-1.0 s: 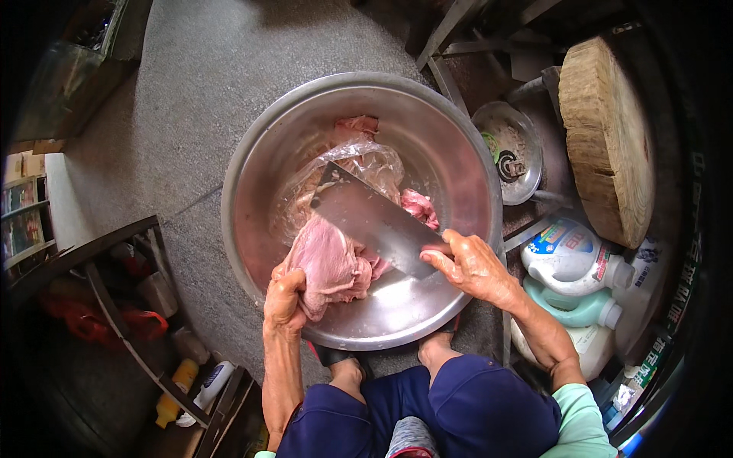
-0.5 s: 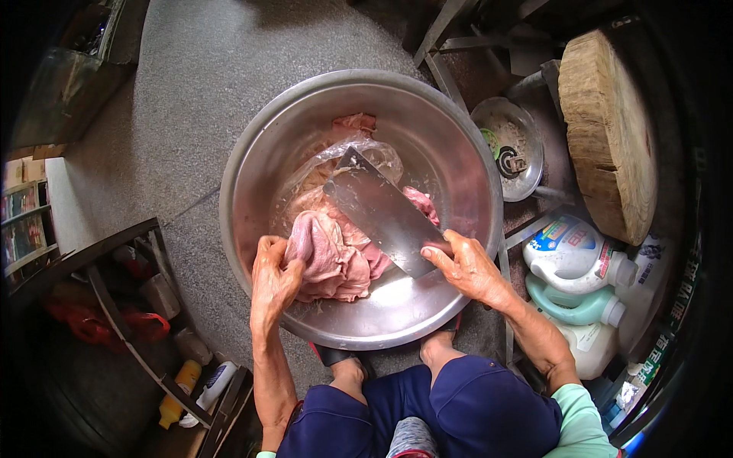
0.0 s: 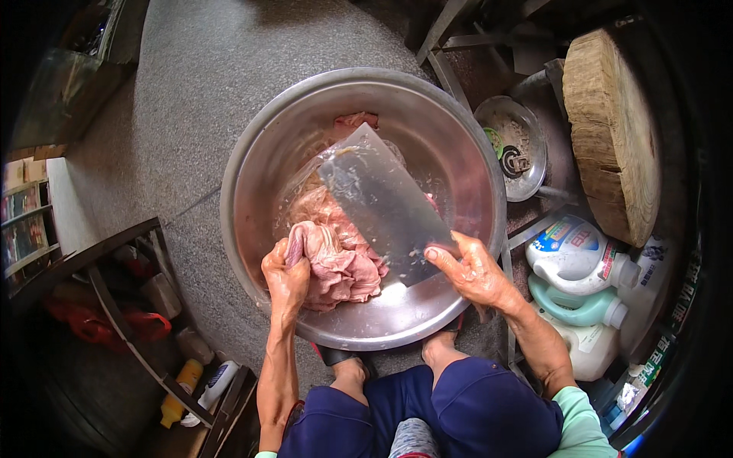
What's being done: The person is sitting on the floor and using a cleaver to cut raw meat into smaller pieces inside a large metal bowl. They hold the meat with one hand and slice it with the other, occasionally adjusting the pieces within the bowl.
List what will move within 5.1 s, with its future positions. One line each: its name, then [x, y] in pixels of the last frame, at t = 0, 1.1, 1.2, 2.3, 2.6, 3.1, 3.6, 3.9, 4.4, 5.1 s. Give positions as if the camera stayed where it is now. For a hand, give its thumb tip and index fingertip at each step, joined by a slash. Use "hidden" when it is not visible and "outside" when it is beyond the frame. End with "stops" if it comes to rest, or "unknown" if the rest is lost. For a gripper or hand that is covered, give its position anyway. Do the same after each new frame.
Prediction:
steel cleaver: [387, 206] [365, 232] [369, 229] [390, 217] [404, 215] [366, 246] [350, 243] [391, 216] [380, 210] [409, 193]
large pink piece of raw meat: [332, 266] [301, 258] [303, 257] [331, 259] [339, 258] [306, 264] [297, 264] [318, 257] [309, 254] [334, 255]
left hand: [301, 252]/[305, 249] [264, 239]/[262, 227] [265, 237]/[262, 229] [306, 261]/[288, 238] [307, 264]/[304, 260] [297, 254]/[287, 261] [293, 255]/[283, 253] [278, 259]/[269, 272] [258, 262]/[256, 267] [318, 276]/[287, 238]
right hand: [427, 254]/[428, 248] [407, 277]/[408, 272] [410, 273]/[413, 267] [431, 261]/[440, 260] [445, 260]/[449, 256] [418, 283]/[425, 271] [408, 286]/[422, 275] [430, 259]/[442, 257] [420, 259]/[421, 249] [452, 231]/[470, 230]

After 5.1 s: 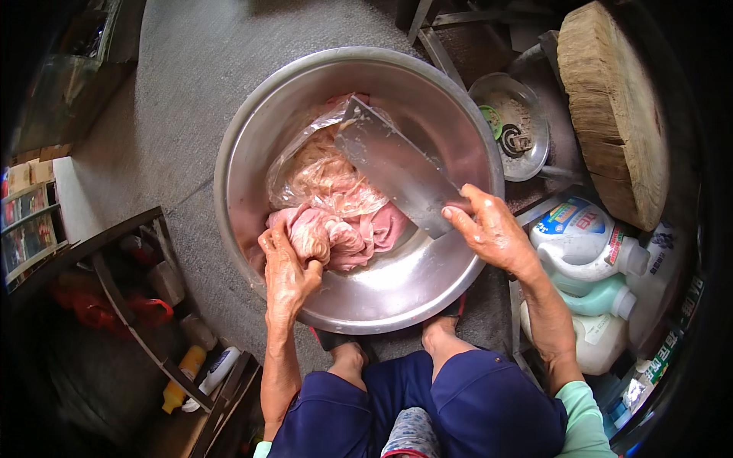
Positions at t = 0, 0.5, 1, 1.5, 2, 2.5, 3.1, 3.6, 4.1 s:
steel cleaver: [403, 171] [385, 176] [348, 232] [392, 171] [375, 198] [354, 207] [374, 205] [357, 197] [363, 207]
large pink piece of raw meat: [330, 236] [335, 244] [305, 279] [327, 228] [316, 240] [307, 260] [322, 234] [328, 236] [317, 243]
left hand: [313, 258]/[283, 220] [307, 257]/[312, 232] [292, 278]/[300, 238] [302, 242]/[314, 208] [301, 245]/[310, 208] [280, 258]/[281, 233] [306, 240]/[297, 245] [326, 246]/[308, 232] [304, 232]/[306, 228]
right hand: [448, 209]/[467, 209] [448, 223]/[464, 216] [419, 281]/[429, 262] [440, 221]/[438, 209] [425, 239]/[430, 230] [416, 251]/[409, 243] [420, 237]/[419, 227] [415, 237]/[435, 227] [418, 238]/[434, 228]

